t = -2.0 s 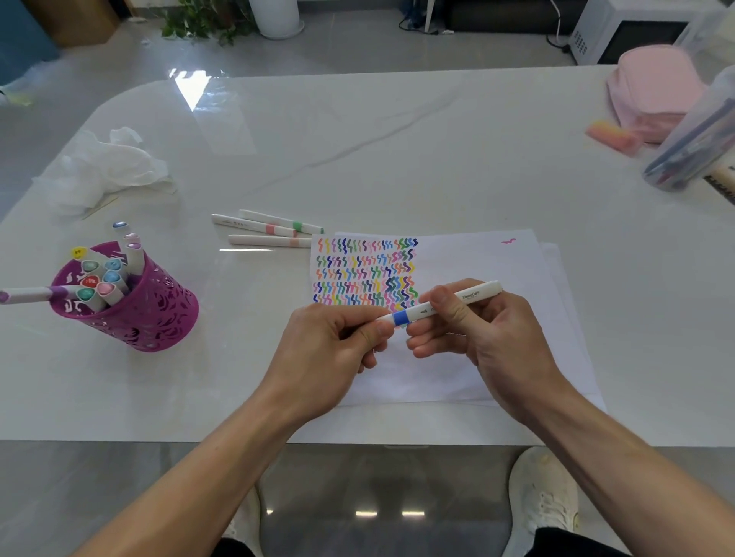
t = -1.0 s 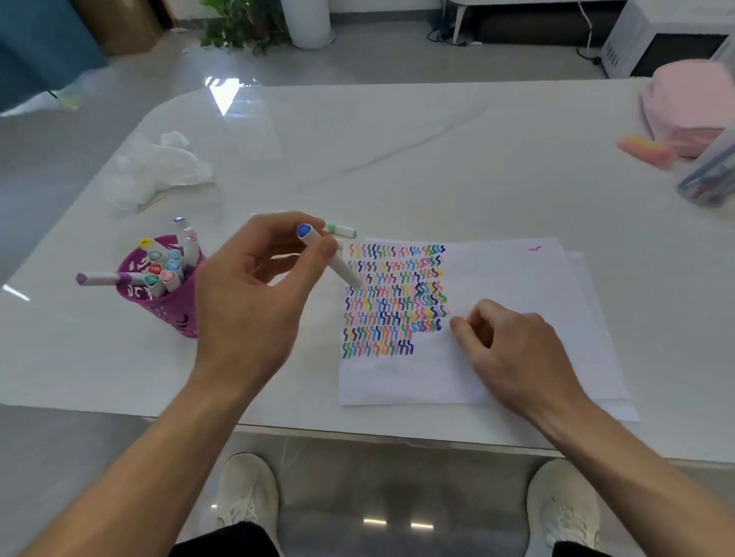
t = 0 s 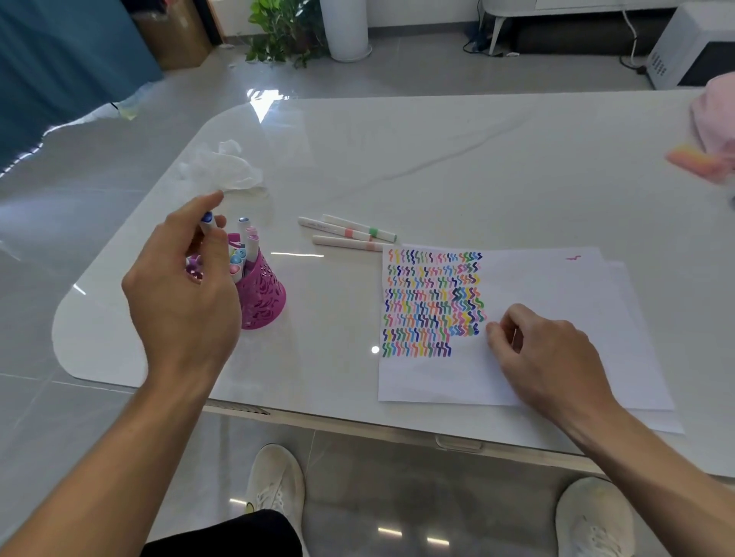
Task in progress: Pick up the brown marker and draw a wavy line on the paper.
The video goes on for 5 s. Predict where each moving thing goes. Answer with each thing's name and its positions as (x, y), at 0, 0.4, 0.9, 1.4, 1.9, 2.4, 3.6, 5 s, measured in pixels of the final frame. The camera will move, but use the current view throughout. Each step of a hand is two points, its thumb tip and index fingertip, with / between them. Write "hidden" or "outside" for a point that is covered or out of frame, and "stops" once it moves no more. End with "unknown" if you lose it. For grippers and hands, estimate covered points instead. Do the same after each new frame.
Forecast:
white marker with dark blue band: (211, 227) (219, 248) (223, 253) stops
white marker with pale brown band: (348, 243) (348, 243) (348, 243) (348, 243) (340, 254) (367, 256) (483, 339) (539, 336)
left hand: (208, 222)/(212, 187) (220, 248)/(222, 225) (308, 265)/(321, 240) (371, 279)/(380, 248) (363, 266)/(366, 245) (380, 249)/(376, 245) (466, 325)/(468, 344) (439, 324)/(438, 317)
right hand: (491, 321)/(508, 343) (489, 319)/(507, 342) (493, 318)/(509, 344) (488, 319)/(506, 340) (501, 317)/(517, 340) (498, 318)/(512, 339) (470, 340)/(493, 355) (502, 320)/(526, 330)

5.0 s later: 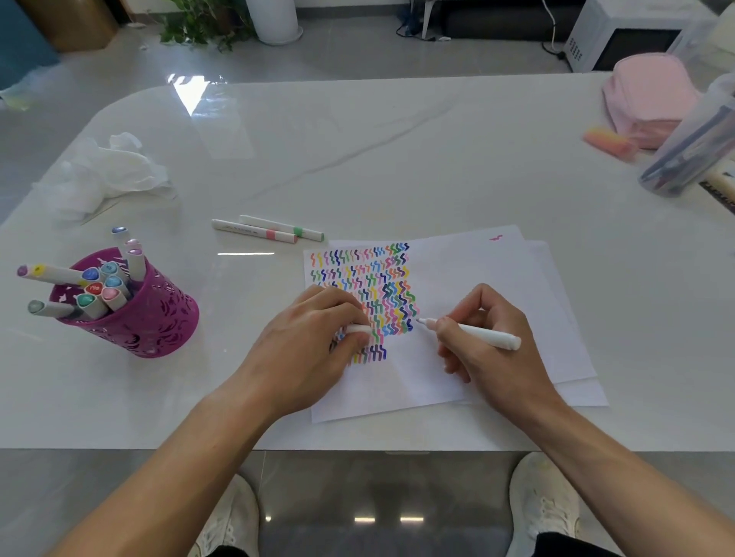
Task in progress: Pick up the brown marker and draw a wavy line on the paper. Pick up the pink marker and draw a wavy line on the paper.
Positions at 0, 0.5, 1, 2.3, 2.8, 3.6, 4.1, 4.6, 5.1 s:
white marker with pale brown band: (471, 333) (464, 333) (466, 336) (441, 311) (395, 274) (29, 228) (72, 250) (101, 265) (101, 265)
left hand: (369, 330)/(369, 321) (368, 329)/(369, 319) (367, 331)/(367, 320) (387, 325)/(397, 329) (362, 280)/(364, 272) outside (79, 252)/(87, 245) (227, 281)/(236, 251) (289, 272)/(287, 229)
right hand: (434, 320)/(458, 329) (431, 319)/(453, 330) (433, 328)/(455, 337) (423, 307)/(417, 314) (417, 310)/(410, 302) (432, 308)/(429, 306) (435, 306)/(431, 302) (435, 306)/(430, 304) (439, 309)/(434, 307)

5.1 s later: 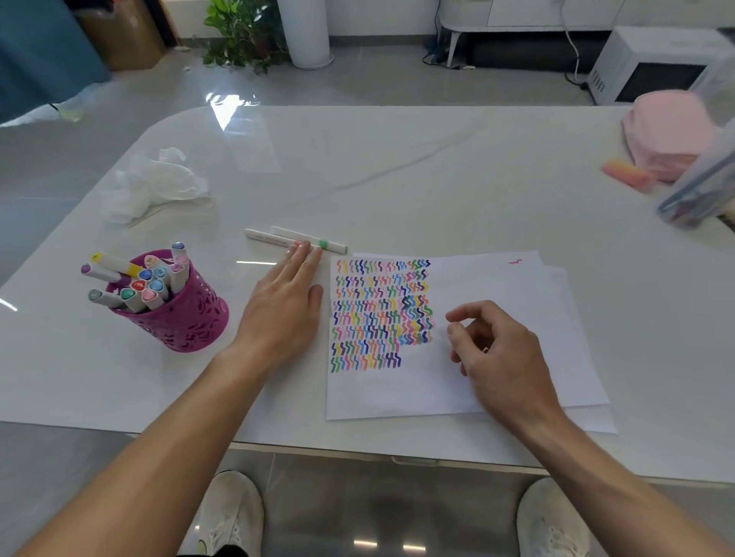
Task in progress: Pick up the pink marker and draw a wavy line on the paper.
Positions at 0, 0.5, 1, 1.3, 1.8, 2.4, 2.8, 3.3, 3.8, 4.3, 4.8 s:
white marker with pink band: (279, 240) (285, 249) (282, 275) (303, 248) (428, 330) (439, 351) (459, 342) (464, 330) (505, 330) (484, 341) (477, 344)
left hand: (314, 281)/(315, 241) (295, 286)/(315, 257) (307, 279)/(308, 277) (323, 238)/(328, 235) (400, 313)/(401, 307) (402, 331)/(409, 337) (378, 309)/(383, 310) (370, 312)/(374, 311) (377, 323)/(386, 323) stops
right hand: (454, 324)/(449, 321) (452, 327)/(448, 322) (452, 325)/(447, 321) (445, 321)/(442, 319) (408, 339)/(412, 329) (412, 342)/(411, 349) (432, 327)/(435, 330) (448, 314)/(438, 310) (464, 300)/(448, 326) (448, 329)/(468, 339) (443, 333)/(463, 343)

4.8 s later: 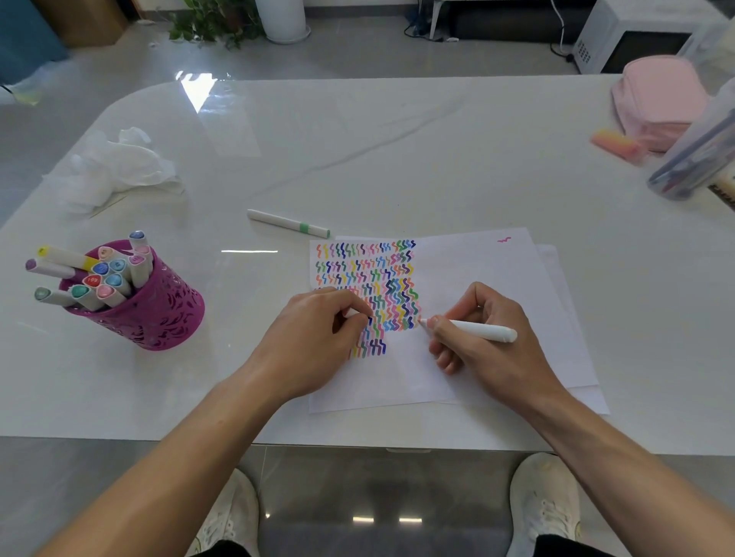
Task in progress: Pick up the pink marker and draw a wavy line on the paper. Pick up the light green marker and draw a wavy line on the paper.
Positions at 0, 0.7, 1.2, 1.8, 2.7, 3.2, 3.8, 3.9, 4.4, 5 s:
white marker with pink band: (469, 328) (489, 306) (469, 296) (437, 303) (346, 265) (127, 199) (55, 233) (65, 231) hidden hidden
left hand: (360, 306)/(371, 310) (370, 301)/(375, 287) (386, 309)/(388, 304) (385, 312)/(393, 311) (319, 255)/(321, 255) (79, 189)/(48, 127) (31, 223)/(0, 167) (42, 217)/(18, 176) (90, 239)/(93, 220) (137, 247)/(129, 205)
right hand: (432, 317)/(454, 327) (448, 290)/(463, 290) (447, 289)/(447, 296) (430, 298)/(426, 302) (431, 284)/(429, 289) (434, 300)/(427, 303) (424, 300)/(416, 299) stops

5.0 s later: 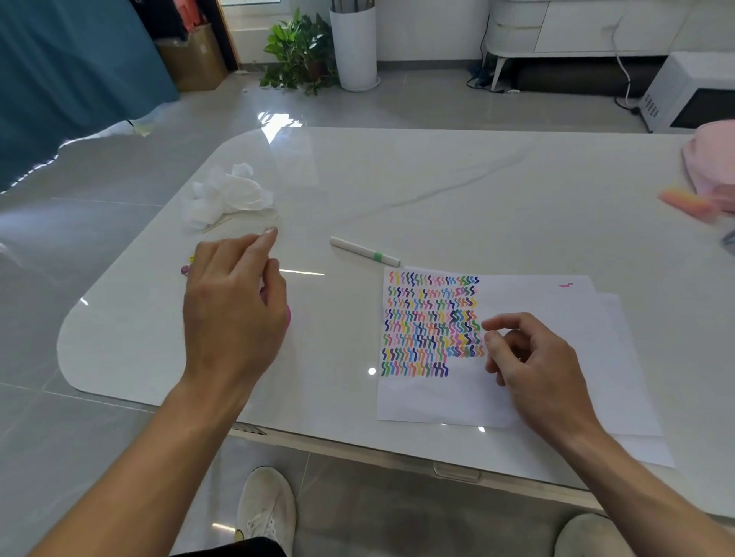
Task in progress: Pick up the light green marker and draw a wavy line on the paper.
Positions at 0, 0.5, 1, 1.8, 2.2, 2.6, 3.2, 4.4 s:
white marker with light green band: (365, 251) (365, 251) (365, 251) (355, 264) (407, 279) (474, 336) (484, 362) (502, 358)
left hand: (269, 262)/(267, 230) (371, 299)/(383, 275) (388, 293)/(390, 238) (365, 260)/(365, 259) (419, 276)/(426, 267) (445, 318)/(444, 315) (457, 347)/(453, 373) (427, 321)/(430, 341)
right hand: (490, 332)/(483, 329) (495, 333)/(492, 333) (498, 342)/(495, 342) (496, 342)/(493, 339) (480, 337)/(479, 334) (457, 340)/(464, 331) (465, 359)/(462, 361) (477, 349)/(493, 343)

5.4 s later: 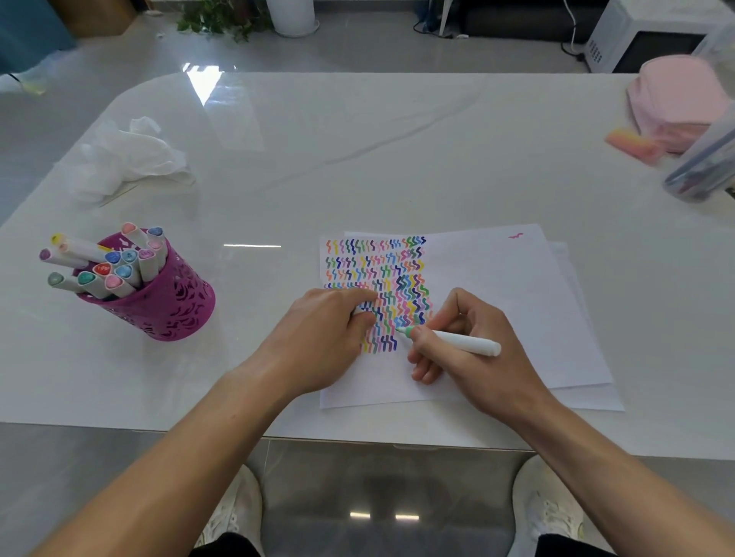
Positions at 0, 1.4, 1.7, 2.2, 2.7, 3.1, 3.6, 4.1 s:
white marker with light green band: (450, 340) (474, 282) (454, 290) (458, 292) (381, 260) (148, 187) (67, 212) hidden
left hand: (370, 302)/(377, 284) (387, 298)/(393, 296) (393, 302)/(404, 302) (394, 302)/(407, 312) (343, 256)/(344, 251) (116, 148)/(100, 148) (38, 182)/(32, 133) (111, 223)/(115, 220)
right hand: (417, 328)/(439, 337) (452, 274)/(447, 281) (441, 280)/(440, 288) (442, 285)/(440, 295) (444, 278)/(438, 287) (423, 330)/(424, 329) stops

